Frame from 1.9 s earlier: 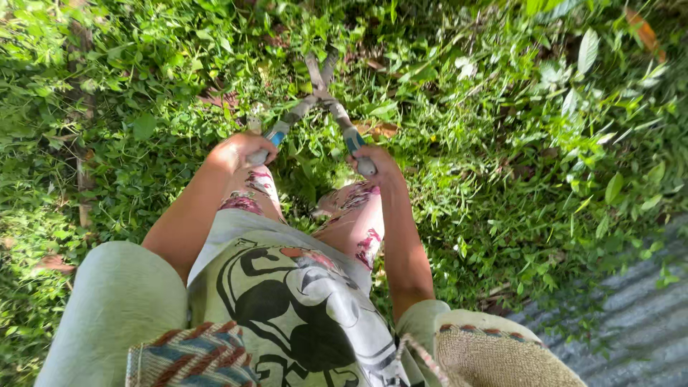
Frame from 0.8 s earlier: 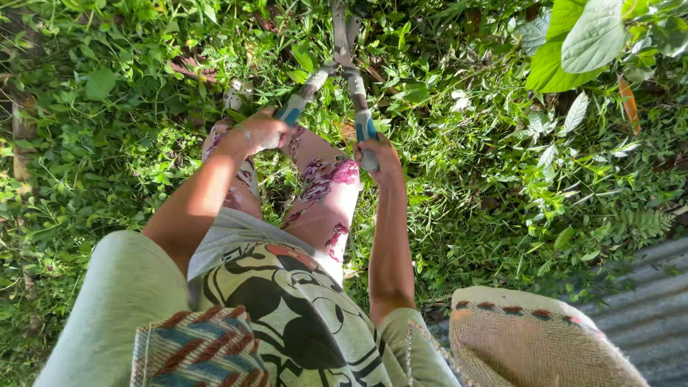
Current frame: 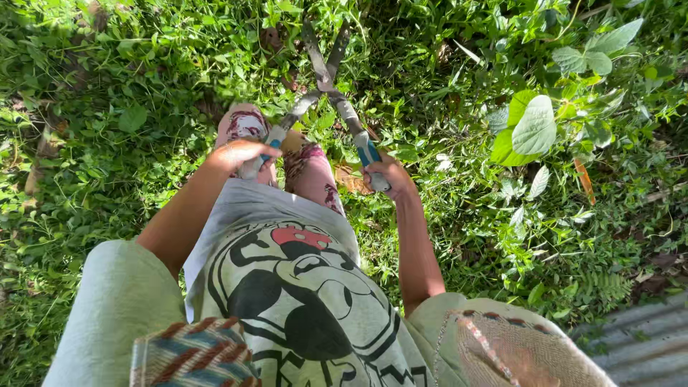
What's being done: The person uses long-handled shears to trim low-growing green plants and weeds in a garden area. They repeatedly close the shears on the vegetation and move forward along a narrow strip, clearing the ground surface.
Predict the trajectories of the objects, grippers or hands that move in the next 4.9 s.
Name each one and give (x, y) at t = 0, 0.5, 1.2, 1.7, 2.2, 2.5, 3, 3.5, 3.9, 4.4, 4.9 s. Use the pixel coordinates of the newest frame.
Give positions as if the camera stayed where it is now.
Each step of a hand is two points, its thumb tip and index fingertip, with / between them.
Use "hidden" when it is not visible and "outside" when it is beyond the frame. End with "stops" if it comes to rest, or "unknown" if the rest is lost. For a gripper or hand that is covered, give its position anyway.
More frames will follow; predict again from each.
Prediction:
long-handled shears with blue and white grips: (326, 86) (316, 39) (301, 17) outside outside outside (315, 3) outside outside outside outside
left hand: (277, 159)/(266, 168) (309, 100)/(307, 105) (294, 87)/(292, 91) (262, 51)/(257, 48) (211, 63)/(207, 51) (244, 14)/(237, 12) (224, 43)/(227, 31) (258, 55)/(255, 34) (327, 42)/(316, 14) (329, 18)/(324, 0) (280, 51)/(279, 36)
right hand: (368, 169)/(366, 160) (335, 100)/(339, 97) (313, 72)/(317, 71) (306, 54)/(310, 49) (316, 45)/(315, 40) (276, 11)/(279, 10) (349, 104)/(348, 97) (344, 96)/(350, 85) (348, 50)/(355, 47) (379, 61)/(383, 57) (387, 81)/(391, 71)

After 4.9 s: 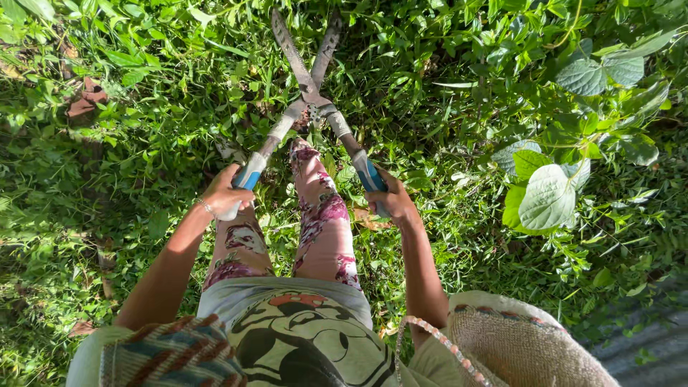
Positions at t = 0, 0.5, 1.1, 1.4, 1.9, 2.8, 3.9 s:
long-handled shears with blue and white grips: (311, 94) (294, 50) (296, 38) (285, 40) (288, 37) (319, 43) (446, 119)
left hand: (250, 197)/(245, 177) (263, 163)/(253, 142) (273, 159)/(260, 137) (255, 144)/(249, 130) (236, 137)/(231, 120) (288, 138)/(275, 124) (352, 162)/(353, 136)
right hand: (366, 197)/(368, 174) (343, 161)/(346, 146) (345, 147)/(348, 130) (330, 130)/(334, 117) (344, 132)/(346, 119) (332, 145)/(336, 139) (391, 224)/(397, 209)

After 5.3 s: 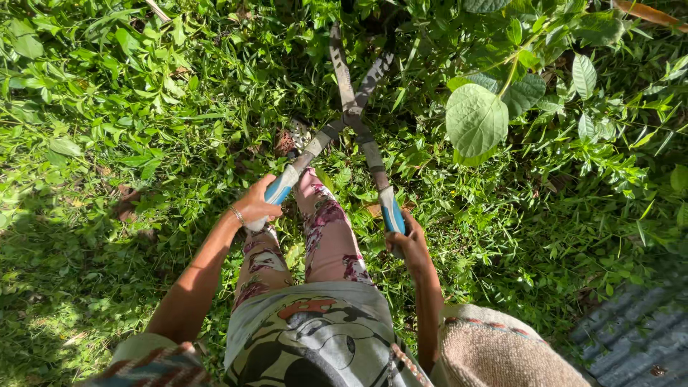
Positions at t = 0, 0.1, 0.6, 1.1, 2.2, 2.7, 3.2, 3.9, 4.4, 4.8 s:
long-handled shears with blue and white grips: (351, 114) (352, 113) (354, 168) (333, 91) (360, 50) outside outside outside outside outside
left hand: (282, 213)/(281, 184) (286, 213)/(284, 185) (277, 249)/(279, 219) (300, 179)/(289, 159) (285, 169)/(278, 138) (293, 125)/(282, 96) (302, 47)/(286, 13) (209, 127)/(213, 84) (294, 42)/(284, 11) outside
right hand: (387, 238)/(393, 215) (381, 238)/(386, 216) (384, 282)/(388, 266) (351, 192)/(357, 176) (417, 183)/(415, 159) (383, 143)/(390, 122) (341, 72)/(353, 54) (337, 163)/(344, 159) (333, 53)/(336, 53) (363, 22)/(365, 22)

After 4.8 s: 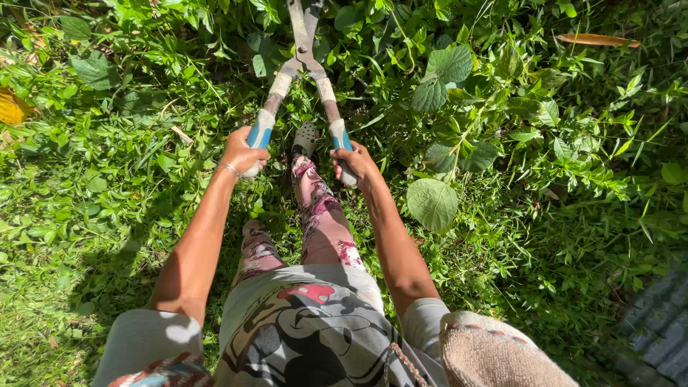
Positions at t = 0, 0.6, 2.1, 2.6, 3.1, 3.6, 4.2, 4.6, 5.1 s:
long-handled shears with blue and white grips: (304, 55) (313, 60) (286, 81) (312, 82) (343, 131) (358, 114) (357, 78) (378, 2) outside
left hand: (272, 157)/(268, 138) (274, 154)/(268, 132) (292, 177)/(282, 175) (297, 175)/(285, 168) (267, 205)/(260, 189) (271, 204)/(266, 185) (271, 167)/(264, 151) (335, 108)/(318, 95) (308, 85)/(295, 71)
right hand: (333, 155)/(336, 150) (331, 160)/(333, 156) (308, 172)/(313, 166) (322, 176)/(326, 173) (352, 237)/(355, 229) (372, 232)/(378, 220) (380, 191)/(383, 182) (371, 116)/(376, 115) (376, 102)/(379, 100)

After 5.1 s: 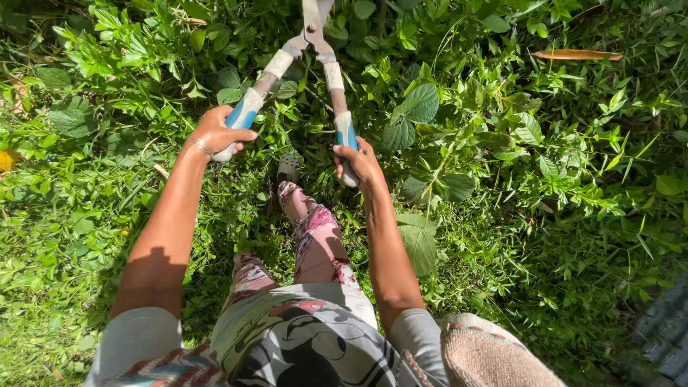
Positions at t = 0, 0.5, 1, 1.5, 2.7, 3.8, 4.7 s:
long-handled shears with blue and white grips: (313, 32) (327, 54) (321, 73) (318, 73) (302, 12) (270, 117) (258, 100)
left hand: (264, 136)/(251, 122) (232, 134)/(225, 120) (247, 176)/(239, 157) (298, 166)/(280, 149) (285, 102)/(264, 88) (199, 201)/(198, 185) (248, 203)/(239, 188)
right hand: (336, 148)/(341, 144) (371, 167)/(372, 159) (349, 192)/(353, 185) (322, 166)/(325, 165) (307, 101)/(311, 102) (335, 196)/(337, 190) (295, 186)/(300, 184)

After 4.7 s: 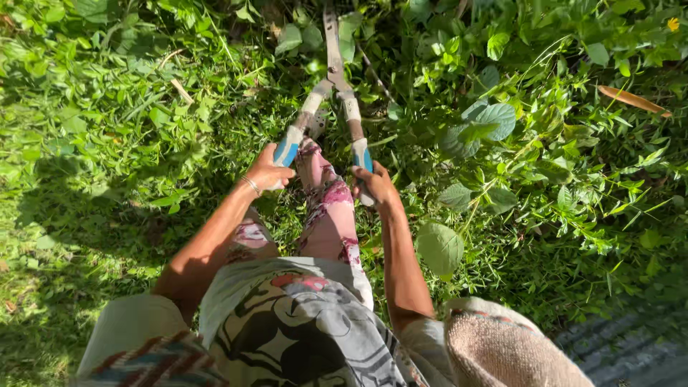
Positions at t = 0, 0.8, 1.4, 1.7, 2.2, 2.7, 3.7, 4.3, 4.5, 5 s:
long-handled shears with blue and white grips: (335, 75) (318, 97) (303, 101) (263, 76) (264, 110) (211, 35) (152, 63) (157, 51) (176, 101) (130, 88)
left hand: (294, 180)/(285, 160) (248, 196)/(243, 171) (256, 197)/(250, 175) (244, 176)/(237, 161) (272, 214)/(270, 215) (253, 119)/(250, 128) (184, 162)/(182, 158) (190, 133)/(183, 130) (168, 207)/(168, 195) (187, 182)/(183, 176)
right hand: (350, 176)/(352, 174) (369, 193)/(372, 185) (356, 178)/(357, 172) (309, 153)/(313, 149) (331, 188)/(336, 183) (269, 110)/(276, 109) (222, 151)/(228, 145) (207, 129)/(217, 125) (253, 182)/(259, 173) (198, 166)/(207, 163)

